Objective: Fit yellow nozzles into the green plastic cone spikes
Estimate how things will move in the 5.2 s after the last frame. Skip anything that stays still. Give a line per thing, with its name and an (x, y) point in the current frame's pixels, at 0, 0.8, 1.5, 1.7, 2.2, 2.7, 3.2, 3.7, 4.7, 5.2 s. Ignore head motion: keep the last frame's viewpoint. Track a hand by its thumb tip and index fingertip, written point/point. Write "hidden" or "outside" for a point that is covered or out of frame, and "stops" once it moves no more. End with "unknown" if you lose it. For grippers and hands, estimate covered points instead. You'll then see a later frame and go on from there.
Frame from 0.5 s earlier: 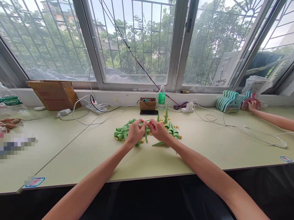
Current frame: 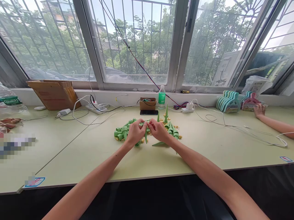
green plastic cone spike: (146, 134) (146, 135) (145, 135) (145, 135) (145, 135) (145, 135) (145, 134) (145, 134) (143, 129) (143, 131)
right hand: (148, 124)/(150, 128) (147, 127)/(149, 128) (148, 127)/(149, 129) (147, 128)/(149, 129) (147, 128)/(149, 129) (148, 130)/(149, 130) (148, 129)/(151, 133) (148, 128)/(150, 133) (147, 126)/(145, 123) (147, 127)/(149, 128)

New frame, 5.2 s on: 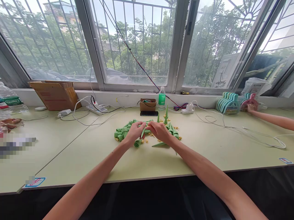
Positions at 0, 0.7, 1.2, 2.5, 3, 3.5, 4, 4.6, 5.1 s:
green plastic cone spike: (143, 131) (145, 133) (147, 134) (145, 130) (145, 131) (146, 133) (146, 135) (147, 135) (151, 133)
right hand: (147, 127)/(149, 129) (149, 124)/(151, 130) (150, 123)/(154, 131) (148, 126)/(148, 126) (148, 126)/(150, 129) (148, 127)/(152, 132) (149, 124)/(153, 131) (149, 122)/(155, 128) (150, 119)/(156, 127)

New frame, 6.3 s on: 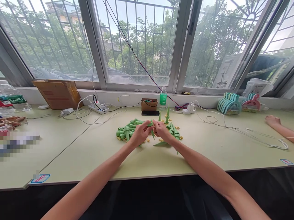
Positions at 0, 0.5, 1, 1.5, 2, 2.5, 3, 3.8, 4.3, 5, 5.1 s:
green plastic cone spike: (153, 132) (153, 131) (153, 129) (153, 131) (153, 131) (149, 130) (148, 130) stops
left hand: (153, 127)/(150, 128) (153, 128)/(150, 130) (153, 123)/(150, 124) (154, 128)/(151, 129) (154, 123)/(150, 125) (153, 122)/(152, 122) (153, 122)/(154, 122) (148, 120)/(146, 120) stops

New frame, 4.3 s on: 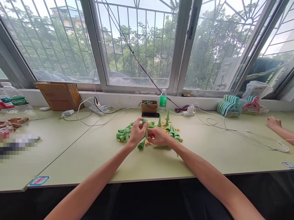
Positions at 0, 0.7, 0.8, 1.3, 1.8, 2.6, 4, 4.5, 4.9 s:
right hand: (150, 139)/(150, 140) (150, 139)/(151, 141) (150, 139)/(151, 141) (150, 136)/(150, 137) (152, 126)/(151, 129) (153, 125)/(151, 126) stops

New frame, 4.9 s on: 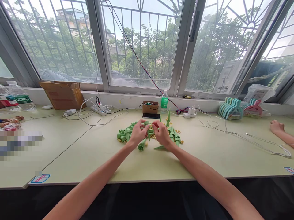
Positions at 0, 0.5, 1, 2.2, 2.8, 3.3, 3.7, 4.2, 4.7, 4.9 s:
right hand: (154, 124)/(151, 125) (153, 125)/(151, 126) (153, 125)/(152, 128) (152, 125)/(153, 131) stops

